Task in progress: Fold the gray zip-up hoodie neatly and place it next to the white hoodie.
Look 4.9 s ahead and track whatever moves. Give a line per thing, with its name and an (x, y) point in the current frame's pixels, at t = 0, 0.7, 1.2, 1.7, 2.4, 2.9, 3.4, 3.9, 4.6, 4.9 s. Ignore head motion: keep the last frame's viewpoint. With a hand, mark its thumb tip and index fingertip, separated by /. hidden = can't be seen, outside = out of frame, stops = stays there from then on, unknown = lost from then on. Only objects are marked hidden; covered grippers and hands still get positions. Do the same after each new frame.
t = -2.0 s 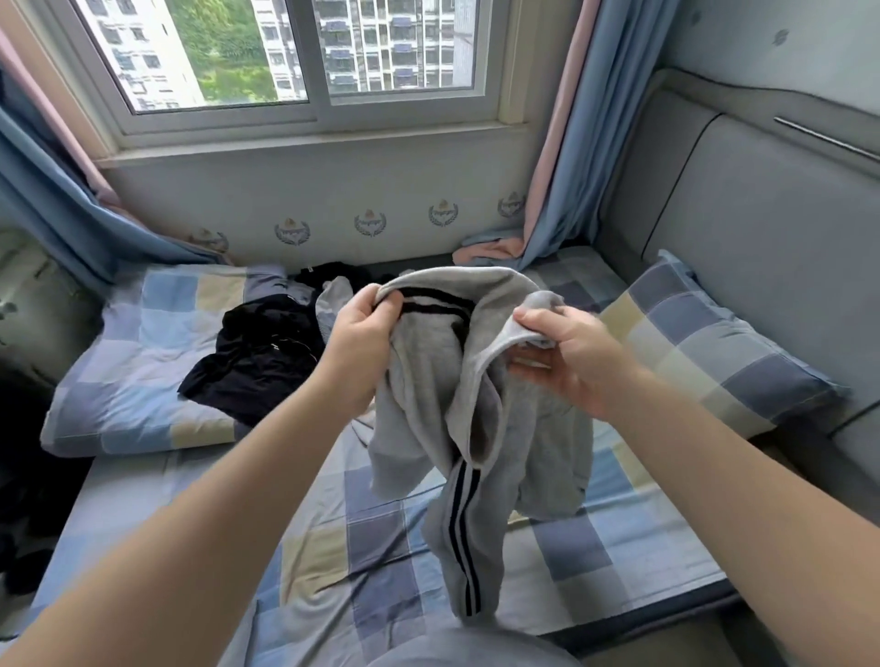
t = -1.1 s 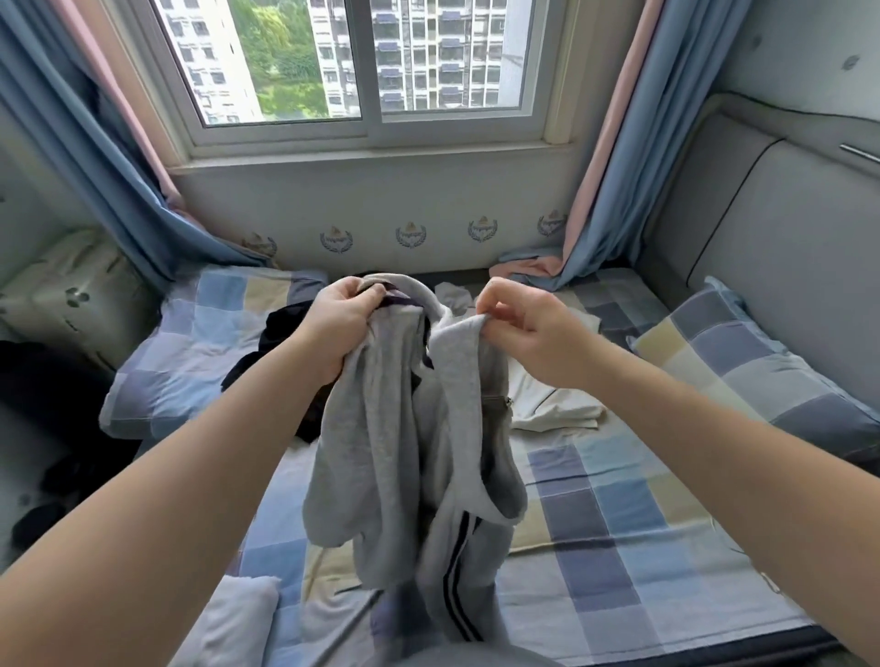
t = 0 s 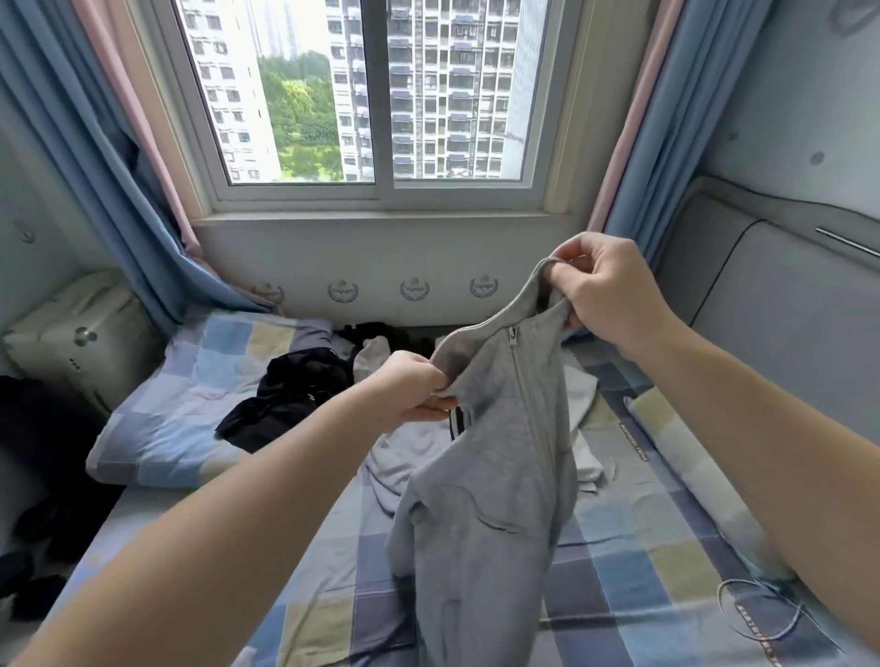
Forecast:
gray zip-up hoodie with navy stripes: (488, 495) (359, 481) (299, 456) (261, 600) outside outside (433, 477) (429, 499) (424, 538) (428, 553)
left hand: (440, 385)/(453, 381) (343, 298)/(344, 302) (220, 246)/(211, 265) (196, 428)/(197, 396) outside (335, 618)/(285, 619) (363, 373)/(353, 368) (420, 560)/(408, 532) (352, 665)/(365, 636) outside
right hand: (551, 264)/(550, 271) (459, 358)/(465, 363) (371, 270)/(362, 290) (374, 407)/(367, 397) outside (740, 528)/(747, 540) (493, 363)/(504, 353) (483, 521)/(490, 487) (527, 649)/(513, 629) outside/(547, 659)

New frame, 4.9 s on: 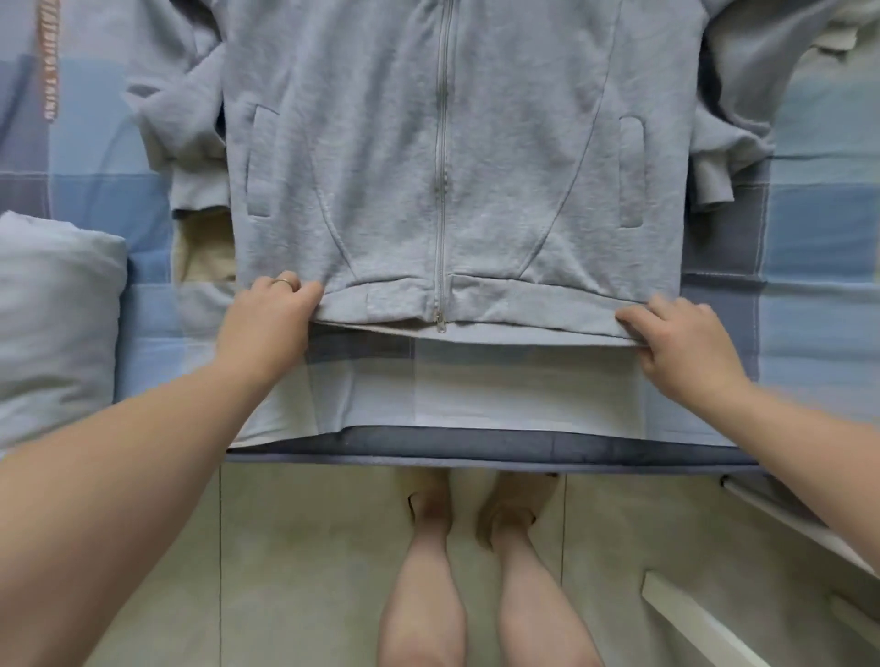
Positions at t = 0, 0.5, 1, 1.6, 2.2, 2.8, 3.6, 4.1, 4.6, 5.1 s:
gray zip-up hoodie with navy stripes: (447, 117) (448, 214) (456, 199) (504, 160) (546, 140) outside (705, 46) (703, 60) (700, 62) outside
left hand: (285, 321)/(296, 309) (295, 443)/(309, 426) (377, 443)/(378, 428) (669, 279)/(662, 245) (652, 223)/(643, 178) (863, 160)/(875, 96) (828, 97)/(838, 71) (841, 142)/(830, 128) (875, 130)/(876, 120) outside
right hand: (653, 347)/(634, 327) (674, 451)/(651, 444) (651, 445)/(629, 409) (836, 269)/(839, 249) (738, 189)/(744, 190) outside outside outside outside outside

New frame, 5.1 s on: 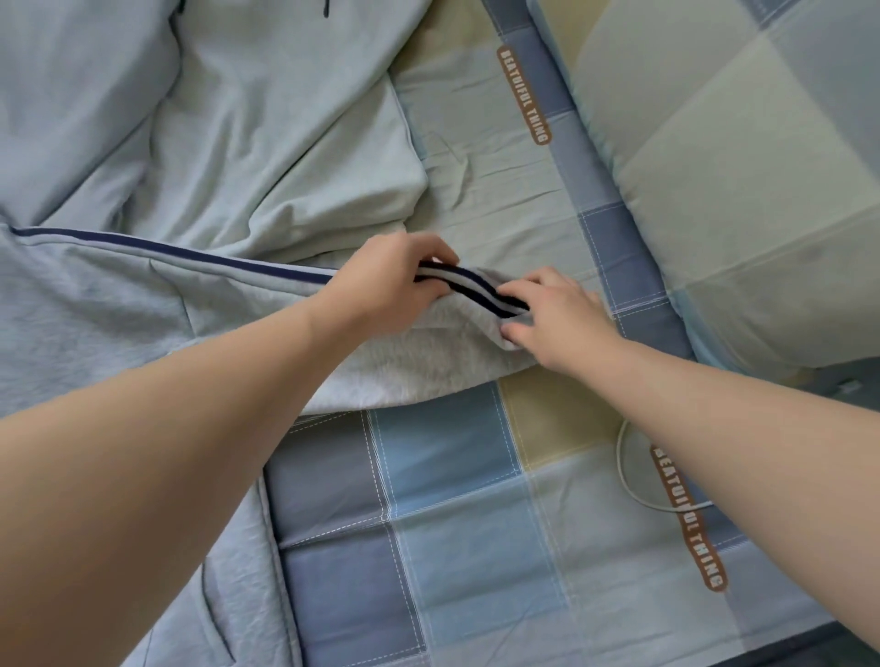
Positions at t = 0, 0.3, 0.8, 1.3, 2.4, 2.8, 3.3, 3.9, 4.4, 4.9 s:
gray zip-up hoodie with navy stripes: (117, 323) (115, 366) (112, 377) (160, 299) (142, 376) (30, 458) (24, 521) (24, 521) outside outside
left hand: (444, 278)/(451, 264) (426, 320)/(433, 320) (428, 279)/(426, 276) (447, 183)/(455, 184) (392, 332)/(393, 294) (288, 336)/(278, 289) outside outside outside outside
right hand: (500, 318)/(495, 282) (481, 323)/(475, 307) (520, 280)/(530, 283) (588, 249)/(586, 242) (435, 336)/(430, 283) (420, 296)/(450, 246) outside outside outside outside

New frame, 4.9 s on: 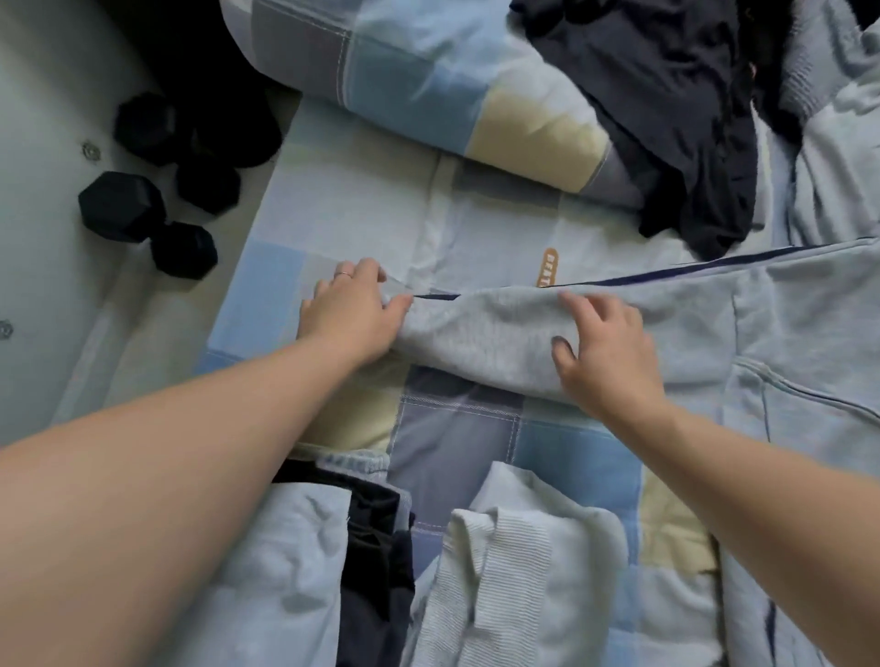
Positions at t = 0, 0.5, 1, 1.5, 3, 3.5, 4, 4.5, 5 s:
gray zip-up hoodie with navy stripes: (784, 385) (772, 356) (776, 331) (734, 323) (856, 427) outside stops
left hand: (402, 291)/(379, 284) (436, 325)/(446, 294) (433, 283)/(414, 276) (386, 300)/(371, 292) (567, 372)/(570, 319) (630, 399)/(610, 345) (857, 611)/(810, 544) outside outside
right hand: (558, 340)/(563, 297) (535, 312)/(524, 291) (543, 282)/(536, 274) (502, 277)/(498, 275) (689, 337)/(730, 316) (751, 422)/(731, 377) outside outside outside

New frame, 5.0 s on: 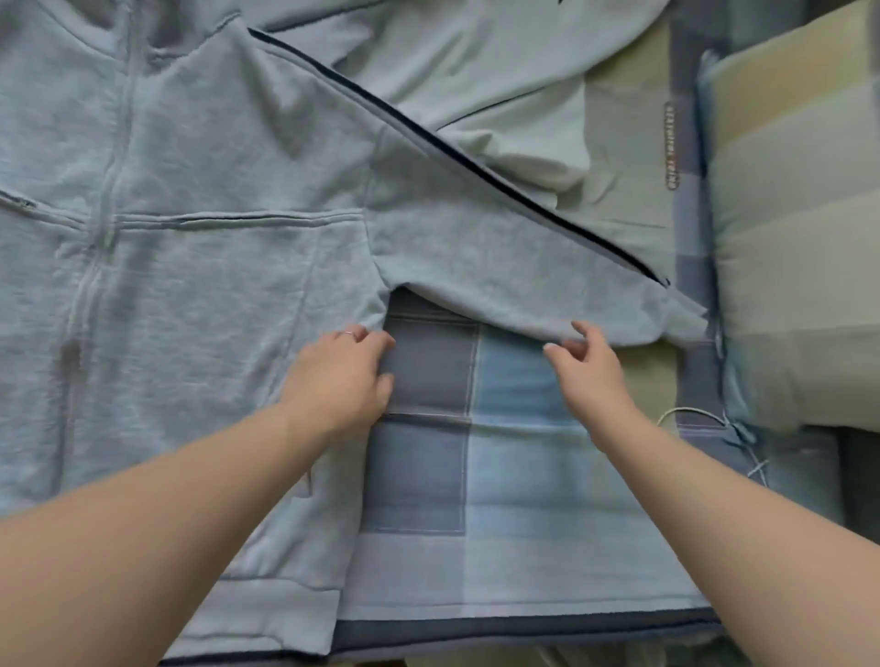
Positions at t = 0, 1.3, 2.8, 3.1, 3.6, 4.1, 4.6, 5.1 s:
gray zip-up hoodie with navy stripes: (137, 289) (176, 301) outside outside outside outside outside outside
left hand: (389, 372)/(389, 342) (135, 47)/(191, 72) outside outside outside outside outside outside
right hand: (545, 344)/(568, 321) (240, 98)/(162, 60) outside outside outside outside outside outside

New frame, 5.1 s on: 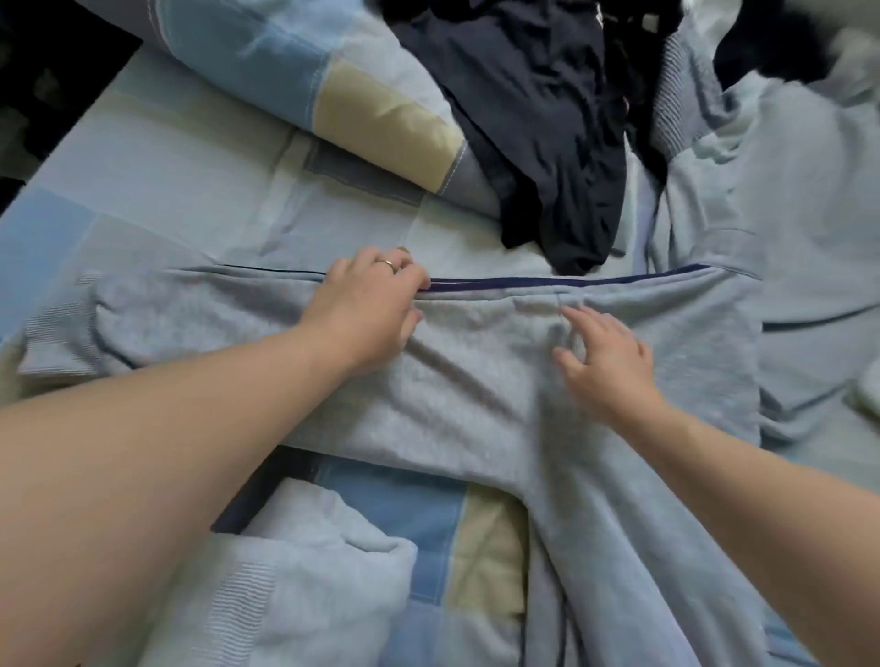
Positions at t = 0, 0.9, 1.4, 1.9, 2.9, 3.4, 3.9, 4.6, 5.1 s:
gray zip-up hoodie with navy stripes: (619, 454) (621, 469) (621, 469) (636, 520) (672, 638) outside outside outside outside
left hand: (420, 304)/(422, 274) (640, 401)/(636, 355) (617, 524)/(590, 452) outside/(563, 664) outside outside outside outside outside
right hand: (558, 347)/(565, 305) (647, 355)/(662, 312) (667, 536)/(653, 470) outside outside outside outside outside outside

